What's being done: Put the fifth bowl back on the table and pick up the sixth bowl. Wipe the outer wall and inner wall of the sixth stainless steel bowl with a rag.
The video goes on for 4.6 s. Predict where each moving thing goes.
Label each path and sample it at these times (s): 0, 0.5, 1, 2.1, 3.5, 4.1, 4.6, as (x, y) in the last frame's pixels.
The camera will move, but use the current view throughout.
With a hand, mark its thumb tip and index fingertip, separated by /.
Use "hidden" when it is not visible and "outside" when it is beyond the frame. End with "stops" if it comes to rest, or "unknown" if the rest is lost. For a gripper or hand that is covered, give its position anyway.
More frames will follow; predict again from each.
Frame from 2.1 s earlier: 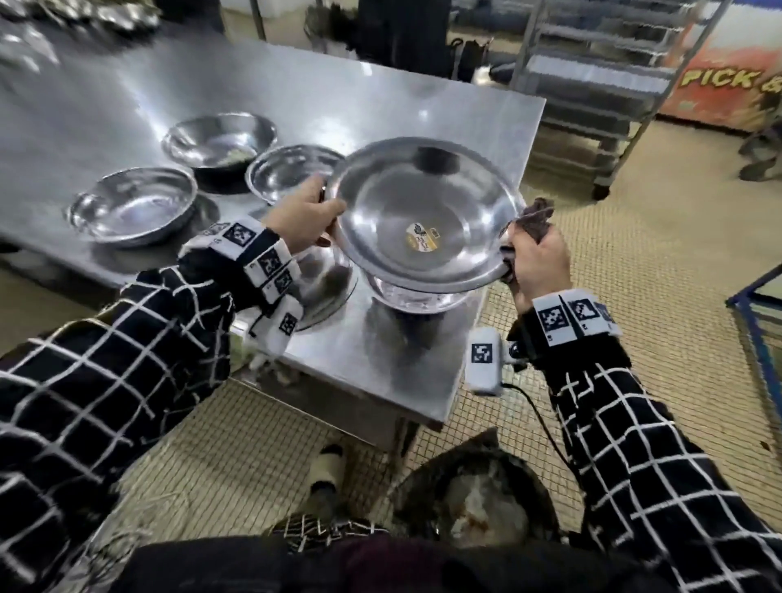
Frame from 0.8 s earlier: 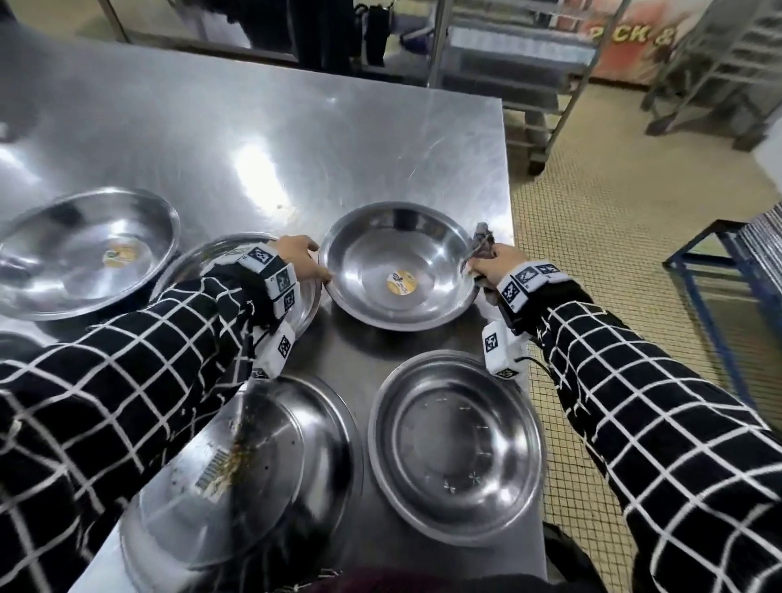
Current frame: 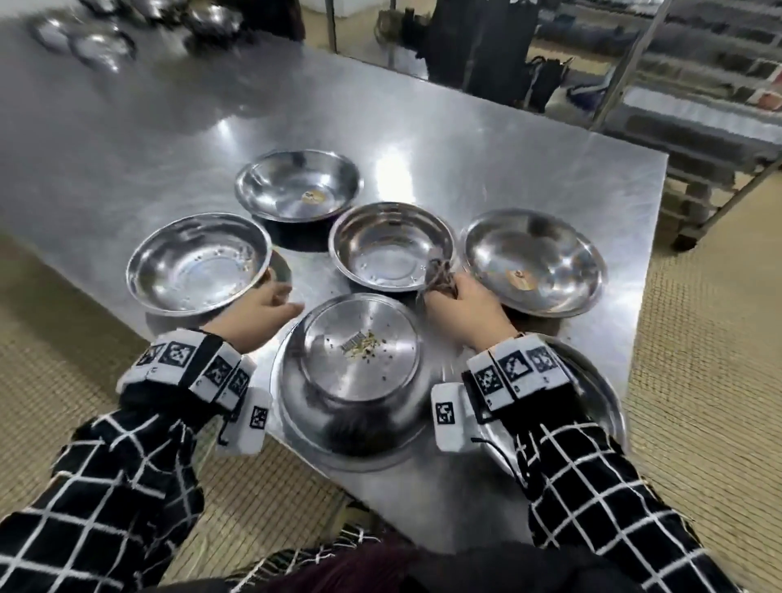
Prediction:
steel bowl with barcode sticker: (359, 374) (342, 403) (291, 465) outside (738, 498) outside outside
gray-brown rag: (437, 278) (399, 334) (363, 434) outside outside outside outside
left hand: (301, 310)/(294, 297) (261, 382)/(246, 372) (186, 428)/(225, 438) (705, 510)/(678, 504) (734, 433)/(715, 443) outside outside
right hand: (427, 295)/(432, 297) (392, 351)/(405, 357) (357, 448)/(359, 451) outside outside outside outside

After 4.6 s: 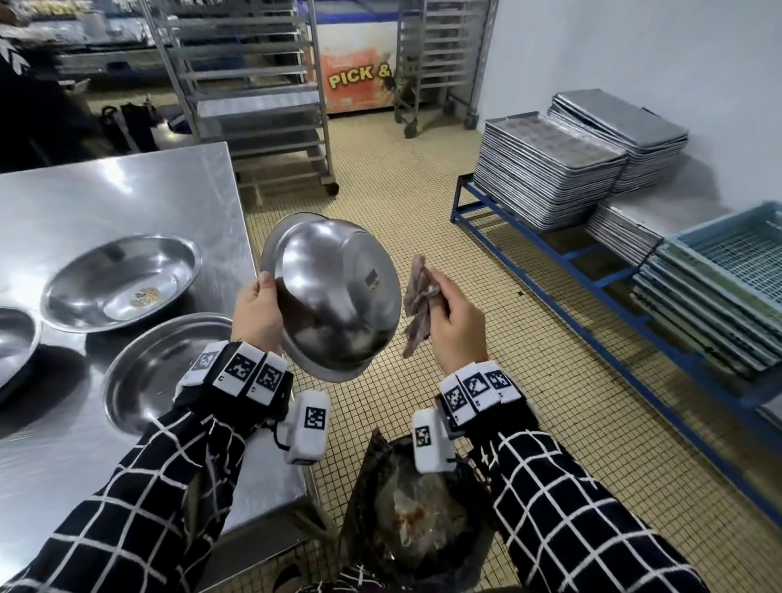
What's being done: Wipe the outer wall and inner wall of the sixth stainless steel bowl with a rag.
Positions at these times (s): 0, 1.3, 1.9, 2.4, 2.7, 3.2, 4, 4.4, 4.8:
steel bowl with barcode sticker: (331, 295) (356, 309) (365, 320) (379, 362) (393, 362) (391, 353) (410, 368) (402, 385) (402, 376)
gray-brown rag: (418, 302) (431, 324) (418, 290) (445, 309) (437, 295) (419, 290) (494, 321) (435, 311) (438, 307)
left hand: (270, 271)/(291, 286) (280, 278)/(303, 295) (295, 286)/(316, 296) (355, 305)/(363, 322) (359, 294)/(372, 316) (363, 284)/(373, 312) (349, 322)/(352, 312) (373, 330)/(374, 340) (372, 315)/(373, 331)
right hand: (427, 299)/(424, 270) (433, 313)/(439, 279) (422, 264)/(417, 238) (441, 304)/(440, 293) (438, 310)/(435, 296) (406, 325)/(410, 289) (483, 316)/(474, 316) (443, 317)/(432, 280) (453, 321)/(446, 313)

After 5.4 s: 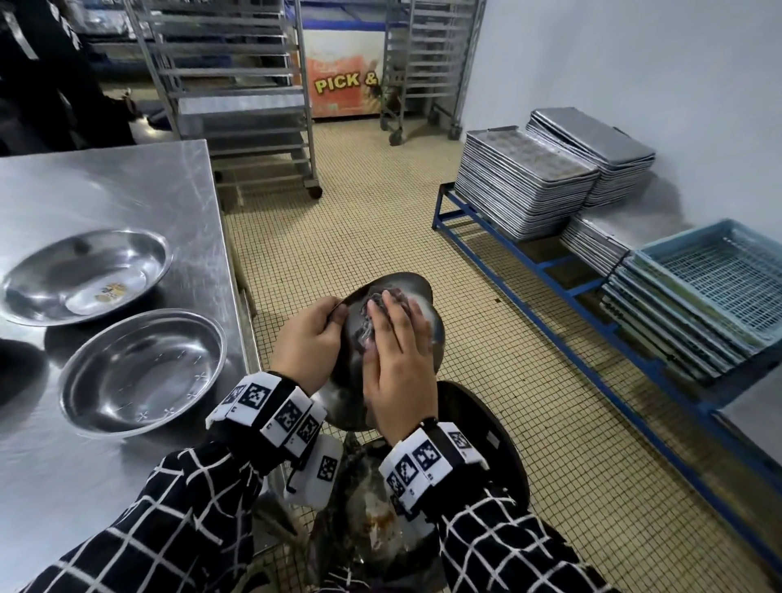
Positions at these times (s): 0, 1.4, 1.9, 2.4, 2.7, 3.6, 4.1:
steel bowl with barcode sticker: (370, 352) (370, 390) (373, 381) (362, 375) (369, 373) (376, 392) (373, 391)
gray-brown rag: (381, 311) (381, 317) (425, 333) (375, 315) (426, 328) (419, 323) (416, 333)
left hand: (343, 306)/(347, 321) (340, 329)/(344, 349) (331, 319)/(337, 340) (339, 309)/(341, 336) (331, 310)/(336, 331) (346, 336)/(346, 354) (334, 323)/(340, 342)
right hand: (375, 334)/(380, 299) (383, 334)/(383, 314) (435, 326)/(427, 326) (368, 331)/(375, 305) (432, 326)/(424, 324) (416, 325)/(414, 306) (417, 329)/(419, 335)

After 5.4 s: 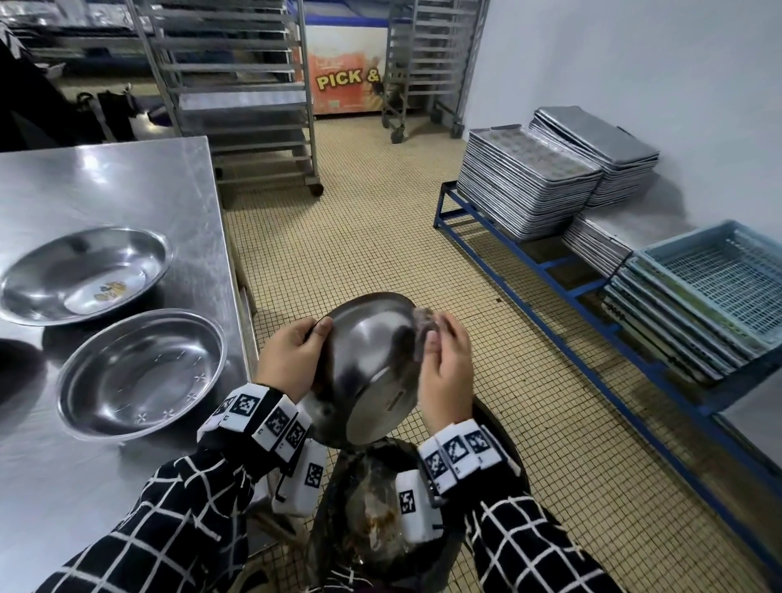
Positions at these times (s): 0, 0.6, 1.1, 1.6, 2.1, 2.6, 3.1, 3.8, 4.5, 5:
steel bowl with barcode sticker: (365, 369) (376, 361) (388, 390) (367, 379) (368, 355) (374, 347) (386, 332) (376, 347) (366, 342) (381, 331)
gray-brown rag: (424, 326) (464, 348) (421, 316) (374, 326) (443, 325) (419, 284) (480, 318) (409, 270) (422, 310) (461, 355)
left hand: (329, 316)/(333, 337) (310, 309)/(319, 328) (353, 350)/(350, 332) (339, 318)/(343, 334) (309, 296)/(325, 314) (330, 289)/(346, 309) (304, 292)/(318, 298) (335, 292)/(344, 306) (319, 305)/(330, 320) (319, 302)/(333, 330)
right hand: (423, 334)/(422, 317) (456, 336)/(443, 343) (422, 317)/(419, 309) (372, 343)/(369, 320) (451, 318)/(450, 315) (428, 288)/(423, 283) (482, 302)/(465, 313) (398, 290)/(417, 255) (424, 328)/(416, 297) (457, 304)/(427, 317)

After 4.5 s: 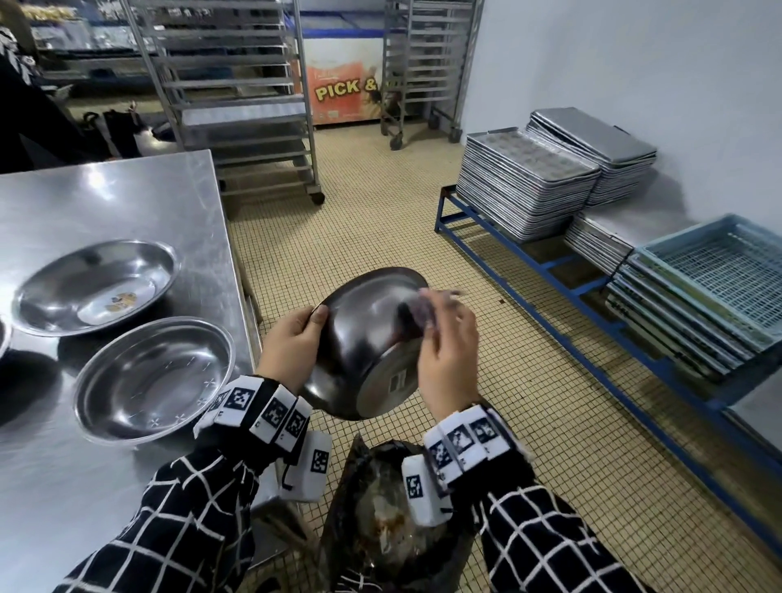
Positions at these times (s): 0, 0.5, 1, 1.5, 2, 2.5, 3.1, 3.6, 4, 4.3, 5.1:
steel bowl with barcode sticker: (369, 342) (383, 330) (381, 285) (352, 307) (415, 300) (417, 261) (410, 226) (401, 220) (389, 196) (397, 222) (372, 193)
gray-brown rag: (423, 309) (463, 352) (441, 336) (421, 321) (369, 332) (419, 294) (410, 278) (416, 270) (384, 291) (478, 246) (481, 267)
left hand: (323, 307)/(334, 322) (322, 303)/(337, 330) (334, 329)/(328, 328) (303, 326)/(304, 316) (349, 312)/(356, 302) (360, 293)/(367, 286) (362, 271)/(347, 249) (342, 251)/(338, 236) (332, 241)/(327, 229) (347, 261)/(355, 261) (359, 289)/(353, 288)
right hand: (425, 326)/(417, 297) (457, 303)/(428, 316) (447, 324)/(448, 318) (417, 331)/(417, 300) (375, 337)/(362, 324) (426, 303)/(416, 292) (401, 285)/(406, 274) (403, 295)/(410, 265) (382, 307)/(374, 285) (447, 258)/(469, 231) (456, 253)/(465, 252)

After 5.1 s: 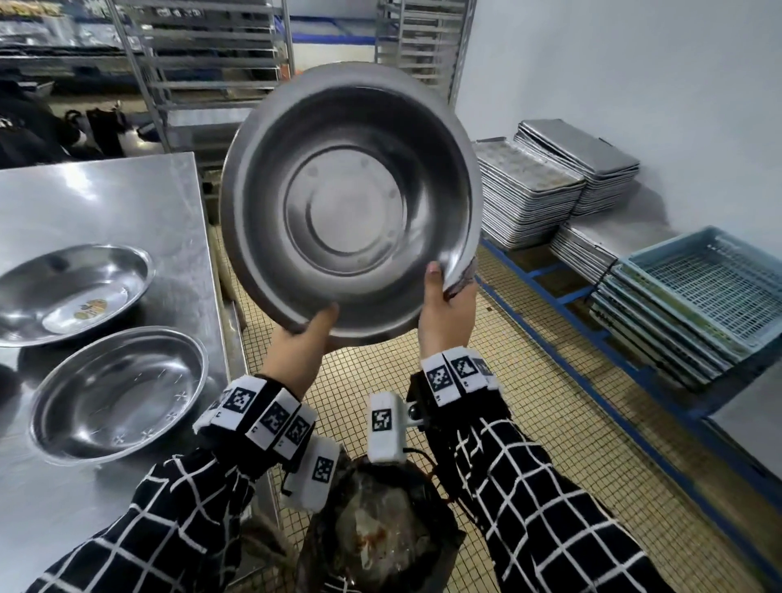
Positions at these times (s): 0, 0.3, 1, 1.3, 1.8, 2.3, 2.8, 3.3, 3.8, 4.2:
steel bowl with barcode sticker: (351, 203) (317, 233) (348, 252) (338, 224) (355, 257) (353, 285) (330, 231) (347, 265) (325, 252) (325, 245)
gray-brown rag: (462, 280) (398, 307) (378, 284) (314, 311) (415, 275) (458, 256) (438, 292) (319, 318) (357, 304) (353, 309)
left hand: (336, 302)/(329, 301) (294, 303)/(298, 306) (293, 283)/(291, 276) (291, 269)/(290, 263) (302, 294)/(310, 295) (291, 307)/(288, 302) (304, 314)/(303, 311) (294, 298)/(301, 306) (265, 294)/(273, 291) (274, 298)/(280, 289)
right hand: (436, 266)/(446, 263) (411, 298)/(401, 303) (369, 313)/(370, 287) (321, 331)/(315, 300) (413, 296)/(422, 264) (432, 272)/(450, 264) (414, 285)/(414, 291) (288, 364)/(290, 325) (332, 335)/(339, 308) (344, 331)/(351, 303)

